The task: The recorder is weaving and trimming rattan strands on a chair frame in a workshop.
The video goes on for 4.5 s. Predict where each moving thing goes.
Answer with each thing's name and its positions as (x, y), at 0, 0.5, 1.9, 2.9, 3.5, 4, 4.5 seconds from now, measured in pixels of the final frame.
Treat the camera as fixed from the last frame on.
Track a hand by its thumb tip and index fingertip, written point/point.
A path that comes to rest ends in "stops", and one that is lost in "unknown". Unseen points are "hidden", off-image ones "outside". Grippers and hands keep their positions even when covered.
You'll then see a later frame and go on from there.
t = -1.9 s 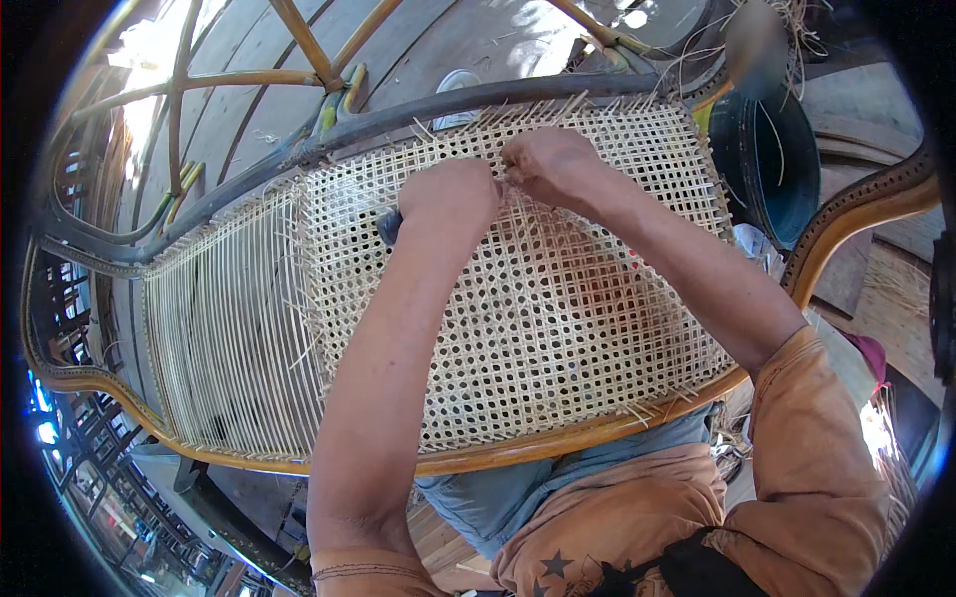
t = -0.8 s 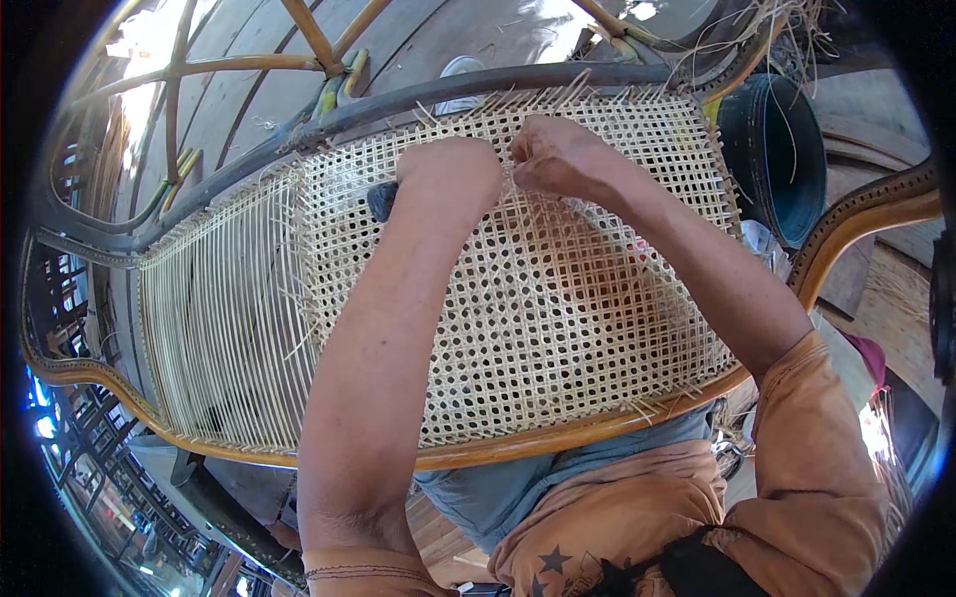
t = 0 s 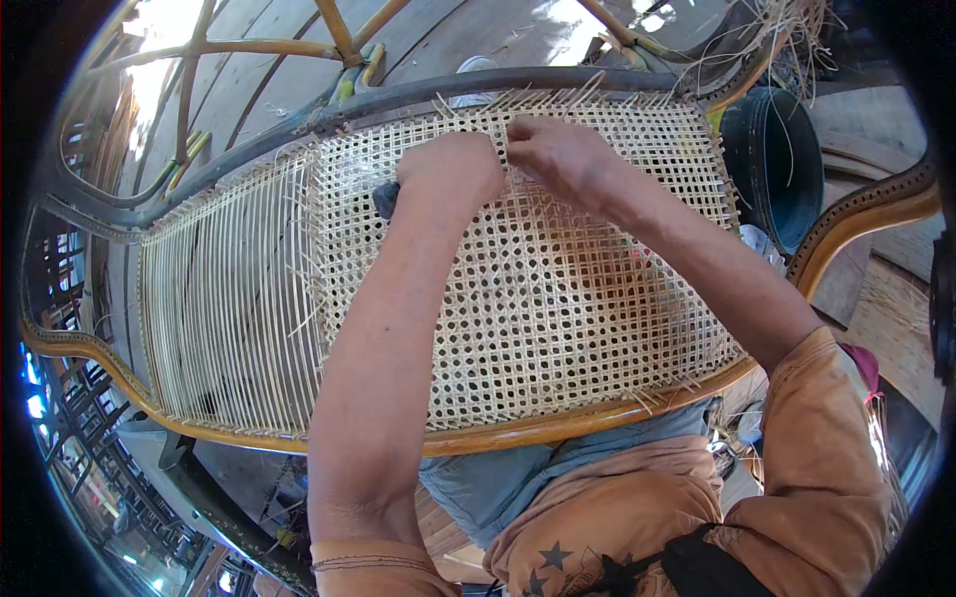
small knife with dark handle: (388, 199) (330, 240) (463, 179) hidden (439, 260) (357, 228) hidden
thin rattan weaving strand: (505, 164) (478, 183) (520, 147) hidden (515, 84) (487, 187) (508, 182)
left hand: (485, 175)/(465, 172) (450, 200)/(422, 205) (476, 190)/(455, 212) (325, 376)/(309, 398) (472, 183)/(466, 210) (455, 194)/(444, 202) (485, 197)/(454, 211)
right hand: (524, 162)/(516, 154) (520, 154)/(526, 156) (563, 126)/(585, 124) (546, 139)/(547, 130) (570, 5)/(538, 23) (521, 178)/(529, 184) (540, 168)/(542, 171)

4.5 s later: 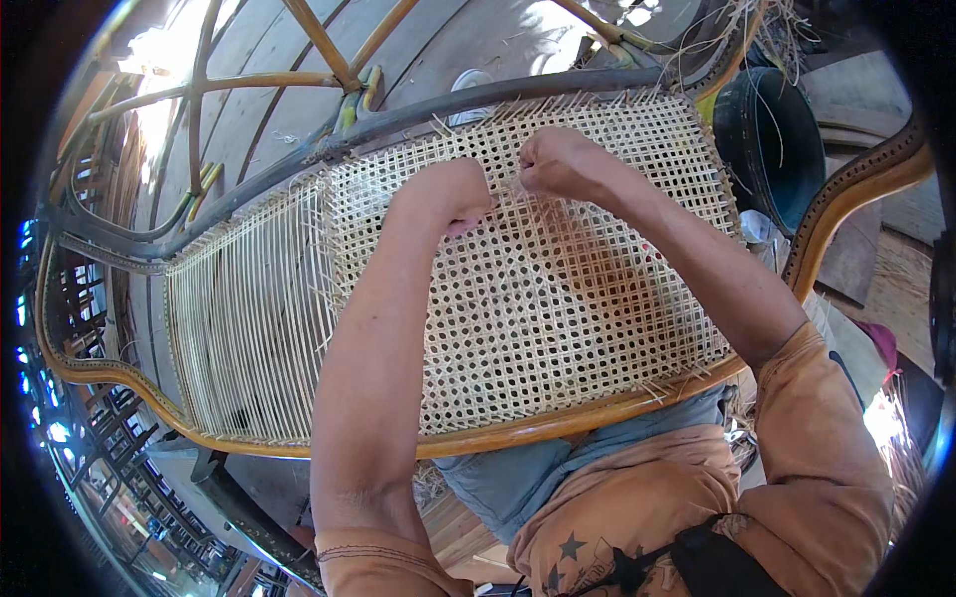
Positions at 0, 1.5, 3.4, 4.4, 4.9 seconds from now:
small knife with dark handle: hidden (368, 263) (460, 199) (463, 202) (433, 345)
thin rattan weaving strand: (508, 193) (485, 208) (503, 198) (513, 177) (551, 154)
left hand: (488, 209)/(461, 224) (458, 219)/(437, 225) (480, 208)/(453, 220) (476, 208)/(460, 216) (436, 293)/(435, 291)
right hand: (537, 177)/(539, 179) (501, 197)/(508, 199) (522, 202)/(543, 194) (534, 164)/(559, 168) (564, 114)/(575, 131)

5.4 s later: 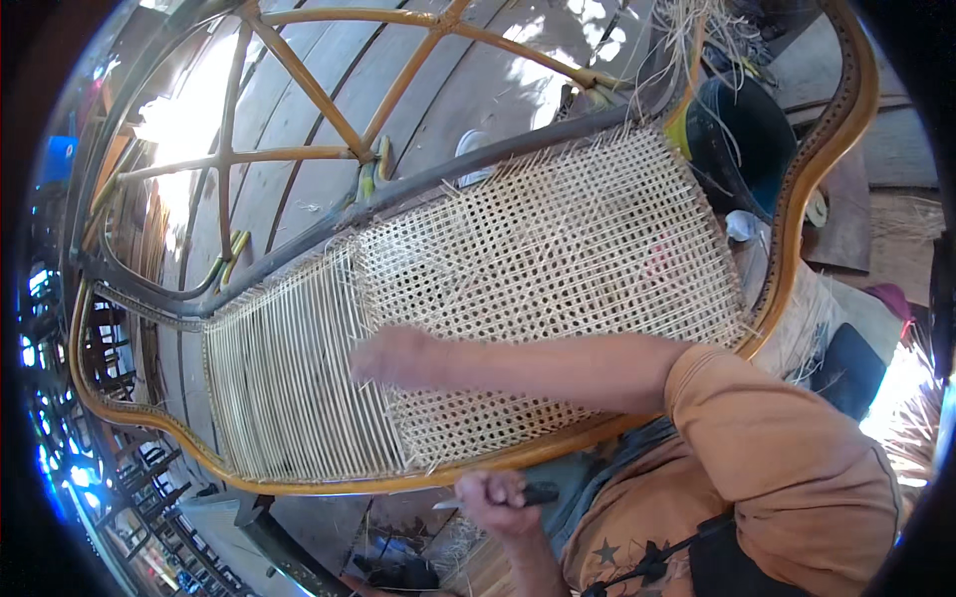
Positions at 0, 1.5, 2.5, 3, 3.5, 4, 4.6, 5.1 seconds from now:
small knife with dark handle: (515, 496) hidden hidden hidden hidden (636, 381) (640, 217) (569, 474)
long loose rattan strand: hidden (705, 419) (750, 431) (749, 408) hidden hidden hidden hidden
left hand: (480, 478)/(480, 472) (674, 461)/(669, 457) (716, 466)/(715, 459) (746, 418)/(735, 418) (746, 400)/(728, 394) (658, 311)/(653, 318) (678, 214)/(658, 213) (522, 497)/(524, 496)
right hand: (361, 371)/(375, 374) (760, 428)/(764, 414) (751, 432)/(742, 427) (771, 420)/(760, 427) (806, 433)/(806, 433) (670, 160)/(668, 167) (683, 59)/(671, 79) outside

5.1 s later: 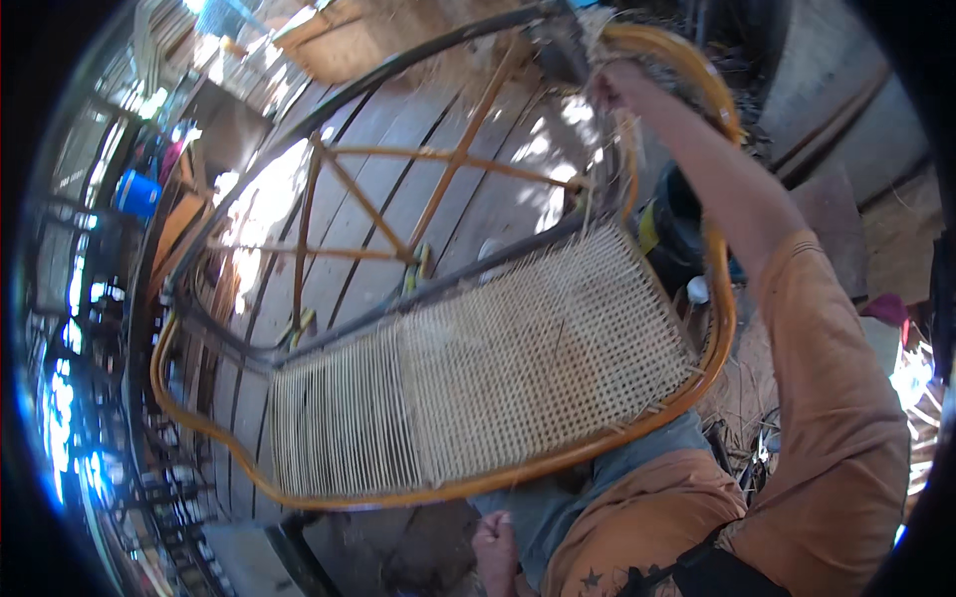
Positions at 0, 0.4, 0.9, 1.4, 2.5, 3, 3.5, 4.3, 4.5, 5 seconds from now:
small knife with dark handle: (529, 483) (501, 581) hidden hidden hidden hidden (535, 513) (536, 503) (541, 497) hidden
long loose rattan strand: hidden (439, 542) (582, 477) (630, 437) hidden hidden (609, 462) (608, 462) (613, 451) (640, 433)
round shallow metal tin: (783, 428) (783, 428) (783, 428) hidden (777, 428) (765, 438) (565, 508) (565, 506) (569, 504) (590, 503)
small pale wax block: hidden hidden hidden hidden hidden (759, 413) (571, 490) (581, 485) (572, 483) (572, 470)
left hand: (505, 516)/(509, 518) (475, 559)/(480, 556) (552, 541)/(553, 539) (490, 571)/(490, 570) (658, 489)/(653, 479) (664, 517)/(662, 511) (557, 503)/(554, 518) (560, 496)/(560, 506) (563, 492)/(565, 497) (569, 497)/(558, 480)
right hand: (591, 71)/(589, 82) (628, 165)/(626, 155) (616, 380)/(620, 395) (726, 283)/(719, 286) (785, 420)/(789, 405) (776, 412)/(778, 386) (577, 481)/(561, 453) (586, 495)/(584, 478) (575, 480)/(580, 464) (578, 464)/(572, 445)

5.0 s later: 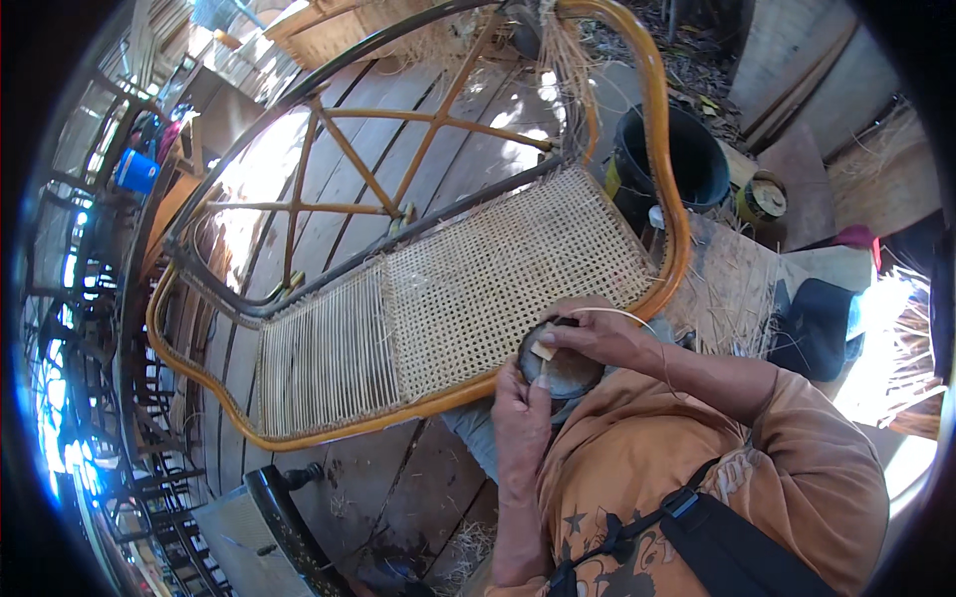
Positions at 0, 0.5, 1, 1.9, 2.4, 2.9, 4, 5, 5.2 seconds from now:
long loose rattan strand: (605, 309) (539, 367) (563, 412) (516, 416) (533, 409) (533, 402) (606, 357) (609, 358) (542, 376)
round shallow metal tin: (560, 358) (571, 346) (782, 136) (516, 404) (541, 408) (538, 398) (692, 240) hidden hidden
small pale wax block: (544, 349) (546, 334) (528, 364) (507, 396) (537, 399) hidden hidden hidden hidden
left hand: (544, 379)/(531, 365) (533, 393)/(499, 359) (392, 528)/(394, 533) (516, 422)/(522, 433) (531, 419)/(534, 434) (529, 412)/(538, 425) (470, 496)/(461, 485) (568, 402)/(566, 401) (519, 442)/(517, 442)
right hand: (548, 340)/(542, 325) (552, 311)/(544, 293) (793, 122)/(792, 115) (511, 393)/(504, 379) (536, 398)/(534, 386) (552, 377)/(550, 368) (698, 231)/(695, 219) (572, 368)/(569, 368) (583, 257)/(584, 268)

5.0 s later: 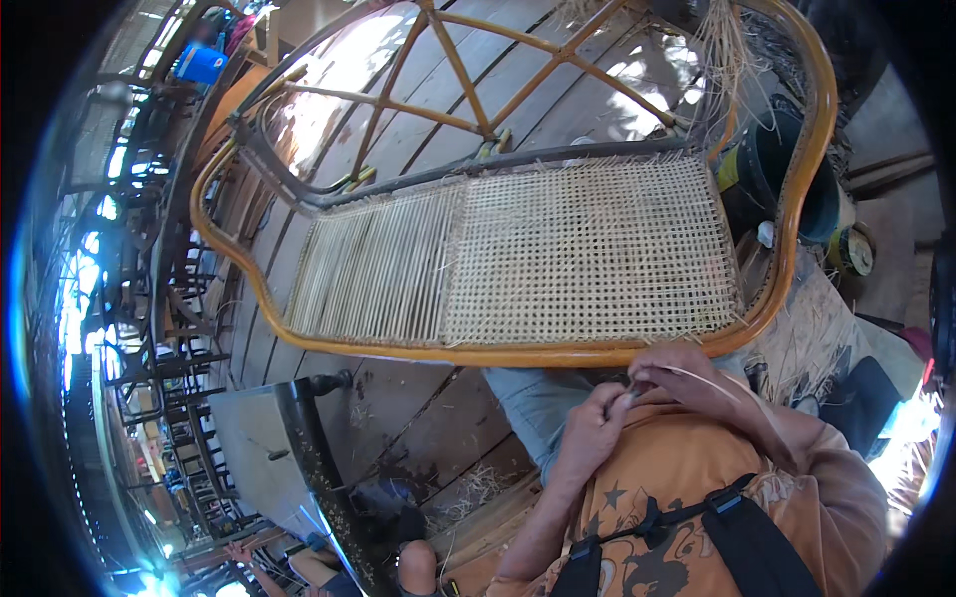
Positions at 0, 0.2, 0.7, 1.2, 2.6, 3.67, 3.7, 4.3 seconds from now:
small knife with dark handle: hidden hidden (470, 497) (434, 510) (402, 516) hidden hidden (612, 180)
long loose rattan strand: (680, 373) (609, 368) (627, 382) (631, 365) (619, 368) (782, 267) (787, 248) (635, 161)
left hand: (625, 402)/(623, 398) (564, 425)/(561, 423) (499, 492)/(494, 496) (462, 505)/(459, 509) (418, 507)/(420, 510) (464, 415)/(462, 423) (476, 385)/(476, 397) (613, 181)/(602, 187)
right hand: (642, 372)/(639, 370) (688, 257)/(686, 270) (756, 217)/(749, 213) (727, 248)/(721, 247) (750, 246)/(737, 252) unknown

